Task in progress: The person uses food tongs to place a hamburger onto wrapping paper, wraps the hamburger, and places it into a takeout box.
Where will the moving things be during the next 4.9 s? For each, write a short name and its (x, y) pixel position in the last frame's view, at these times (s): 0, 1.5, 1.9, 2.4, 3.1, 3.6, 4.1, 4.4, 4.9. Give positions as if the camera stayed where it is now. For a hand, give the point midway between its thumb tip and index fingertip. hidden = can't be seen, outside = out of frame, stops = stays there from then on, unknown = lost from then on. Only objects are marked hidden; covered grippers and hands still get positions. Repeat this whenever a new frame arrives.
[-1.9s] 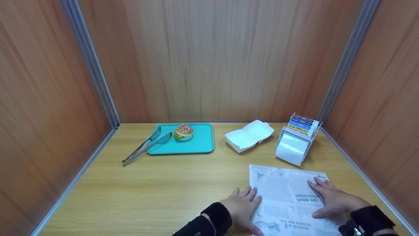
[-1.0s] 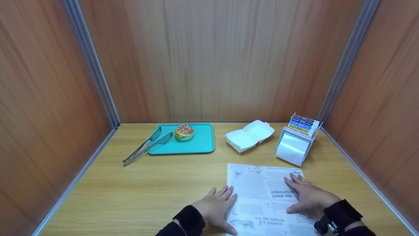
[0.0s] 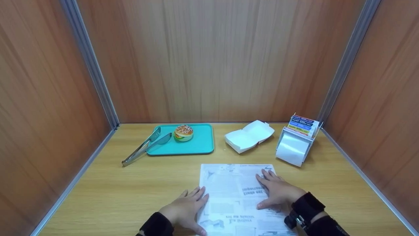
newsprint-patterned wrapping paper: (239, 201) (230, 199) stops
teal plastic tray: (182, 140) (182, 140) (182, 140) (182, 140) (183, 138) (183, 138) (183, 138) (186, 138) (193, 138)
metal food tongs: (145, 146) (145, 146) (145, 146) (145, 146) (145, 146) (145, 146) (145, 146) (148, 146) (155, 145)
sesame bun hamburger: (183, 133) (183, 133) (183, 133) (183, 133) (183, 133) (183, 133) (183, 133) (187, 133) (194, 133)
left hand: (206, 214) (183, 180) (169, 157) (168, 156) (164, 154) (164, 152) (165, 153) (169, 152) (177, 152)

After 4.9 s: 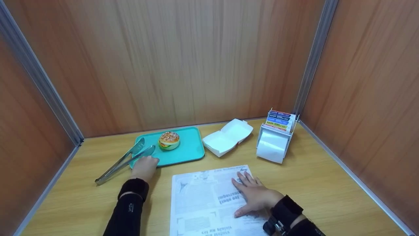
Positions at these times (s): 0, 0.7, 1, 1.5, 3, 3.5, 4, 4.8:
metal food tongs: (124, 161) (129, 159) (132, 158) (131, 158) (133, 159) (141, 150) (175, 154) (186, 161)
left hand: (151, 165) (156, 164) (158, 164) (151, 160) (123, 166) (134, 159) (170, 165) (181, 168)

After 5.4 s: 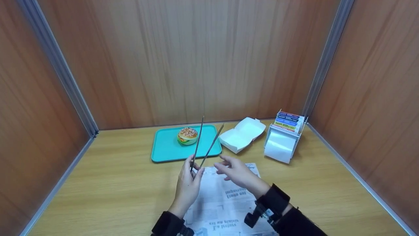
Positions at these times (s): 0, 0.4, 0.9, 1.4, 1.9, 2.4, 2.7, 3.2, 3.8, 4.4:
metal food tongs: (200, 155) (208, 153) (217, 157) (225, 160) (230, 163) (232, 161) (230, 151) (216, 141) (207, 142) (210, 148)
left hand: (196, 161) (200, 164) (210, 170) (205, 169) (167, 166) stops
right hand: (214, 160) (202, 160) (206, 159) (215, 160) (221, 168) (228, 159) (223, 152) (212, 145) (205, 146) (205, 151)

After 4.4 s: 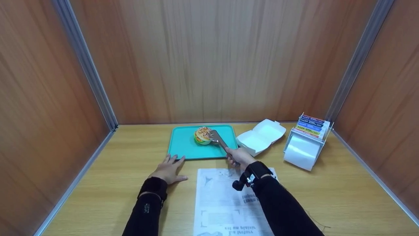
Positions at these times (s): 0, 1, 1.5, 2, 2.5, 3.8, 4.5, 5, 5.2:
metal food tongs: (227, 149) (241, 148) (259, 162) (275, 186) (283, 201) (286, 205) (267, 165) (238, 143) (233, 146)
sesame bun hamburger: (204, 136) (212, 136) (224, 152) (235, 176) (241, 193) (240, 199) stops
right hand: (222, 152) (241, 153) (262, 169) (282, 194) (293, 211) (294, 214) (269, 172) (237, 148) (230, 147)

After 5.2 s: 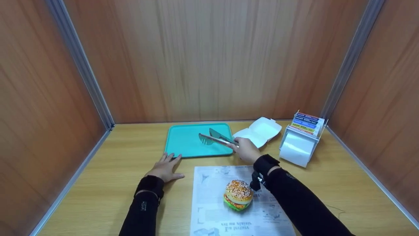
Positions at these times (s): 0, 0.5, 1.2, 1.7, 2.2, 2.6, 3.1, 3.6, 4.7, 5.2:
newsprint-patterned wrapping paper: (235, 203) (235, 203) (235, 203) (235, 203) (235, 203) (234, 203) (224, 202) (223, 202) (222, 199) (221, 197)
metal food tongs: (228, 143) (224, 141) (220, 141) (216, 138) stops
sesame bun hamburger: (238, 195) (238, 195) (238, 195) (238, 195) (238, 195) (234, 196) (223, 194) (223, 194) (219, 192) (216, 185)
left hand: (179, 165) (179, 166) (179, 165) (179, 166) (189, 170) (208, 210) (197, 208) (185, 175) (187, 165) (193, 157)
right hand: (227, 145) (229, 147) (229, 151) (236, 151) (256, 176) (255, 204) (244, 201) (243, 201) (239, 202) (234, 199)

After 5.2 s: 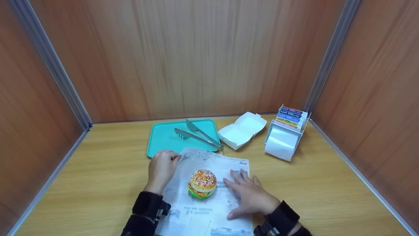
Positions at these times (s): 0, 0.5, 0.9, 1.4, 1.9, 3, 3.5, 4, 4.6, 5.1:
left hand: (177, 156) (198, 166) (205, 188) (202, 193) (204, 188) (208, 180) (206, 184) stops

